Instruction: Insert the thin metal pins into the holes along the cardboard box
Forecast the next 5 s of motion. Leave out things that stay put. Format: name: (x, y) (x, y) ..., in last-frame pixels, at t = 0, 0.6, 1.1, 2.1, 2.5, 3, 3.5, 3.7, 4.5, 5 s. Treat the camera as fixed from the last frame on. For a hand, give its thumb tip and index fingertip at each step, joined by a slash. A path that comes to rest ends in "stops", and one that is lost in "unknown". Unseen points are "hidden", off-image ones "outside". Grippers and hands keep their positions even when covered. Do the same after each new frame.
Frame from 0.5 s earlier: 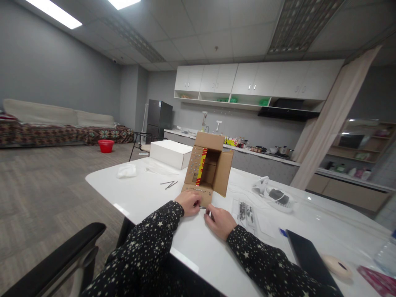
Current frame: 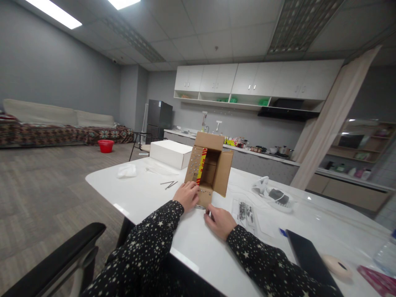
left hand: (196, 196)/(199, 193) (196, 196)/(199, 193) (196, 196)/(199, 194) (194, 193)/(199, 192) (196, 191)/(200, 190) (196, 190)/(201, 186) (195, 190)/(198, 189) (194, 190)/(197, 188) (194, 186)/(196, 186) (199, 198)/(201, 197)

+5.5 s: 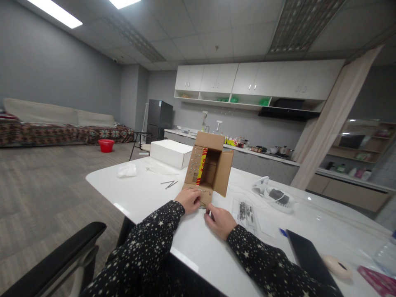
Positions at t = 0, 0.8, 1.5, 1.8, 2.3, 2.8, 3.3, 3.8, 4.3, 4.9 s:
thin metal pin: hidden (200, 206) (200, 197) (199, 193) (198, 193) (199, 193) (199, 191) (200, 189) stops
left hand: (198, 201)/(199, 201) (197, 205)/(198, 205) (198, 201)/(200, 200) (197, 197)/(201, 193) (196, 197)/(201, 193) (197, 198)/(201, 194) (196, 198)/(203, 192) (196, 193)/(202, 191) (199, 189)/(203, 188) (197, 187)/(202, 186)

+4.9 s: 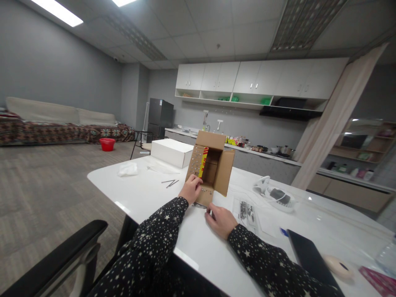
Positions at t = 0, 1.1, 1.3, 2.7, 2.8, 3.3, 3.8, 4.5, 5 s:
thin metal pin: hidden hidden (205, 204) (205, 196) (203, 193) (202, 192) (202, 192) hidden hidden
left hand: (199, 185)/(203, 184) (202, 199)/(207, 198) (202, 200)/(206, 201) (202, 198)/(205, 197) (202, 196)/(205, 193) (200, 194)/(203, 191) (201, 194)/(203, 192) (198, 190)/(203, 190) (200, 190)/(203, 189)

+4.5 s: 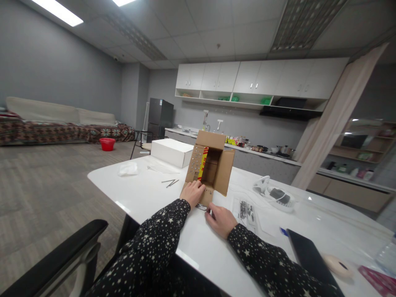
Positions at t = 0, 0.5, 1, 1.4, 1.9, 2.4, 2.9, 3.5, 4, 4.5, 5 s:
thin metal pin: hidden hidden hidden hidden hidden hidden hidden (205, 206) (205, 205) (205, 197) (204, 194)
left hand: (198, 191)/(203, 190) (201, 190)/(203, 190) (201, 190)/(203, 188) (200, 190)/(200, 188) (201, 187)/(202, 186) (205, 188)/(206, 188) (204, 199)/(205, 199) (203, 204)/(205, 203) (203, 205)/(203, 205) (203, 200)/(205, 199) (202, 196)/(205, 192)

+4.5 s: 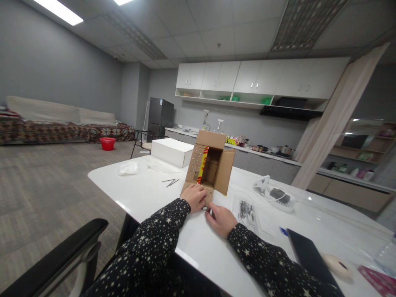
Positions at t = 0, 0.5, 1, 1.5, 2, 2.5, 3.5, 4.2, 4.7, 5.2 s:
left hand: (203, 200)/(205, 198) (202, 195)/(205, 191) (203, 195)/(205, 194) (201, 193)/(205, 192) (202, 191)/(205, 191) (202, 190)/(205, 189) (202, 188)/(199, 188) (202, 184)/(201, 184) (208, 193)/(208, 193) (207, 198)/(209, 198)

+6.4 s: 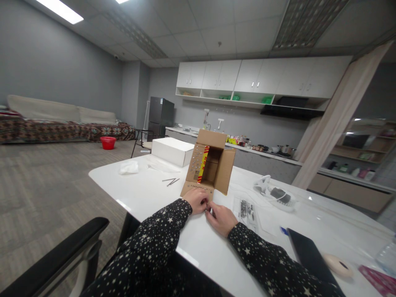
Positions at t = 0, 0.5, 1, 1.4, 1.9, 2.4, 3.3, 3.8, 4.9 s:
thin metal pin: (206, 205) (206, 198) (205, 193) (205, 192) hidden hidden hidden hidden hidden
left hand: (205, 204)/(206, 204) (205, 200)/(207, 200) (203, 195)/(206, 192) (204, 195)/(205, 193) (205, 191)/(205, 192) (206, 191)/(208, 191) (206, 190)/(208, 190) (205, 190)/(204, 189) (212, 194)/(212, 195)

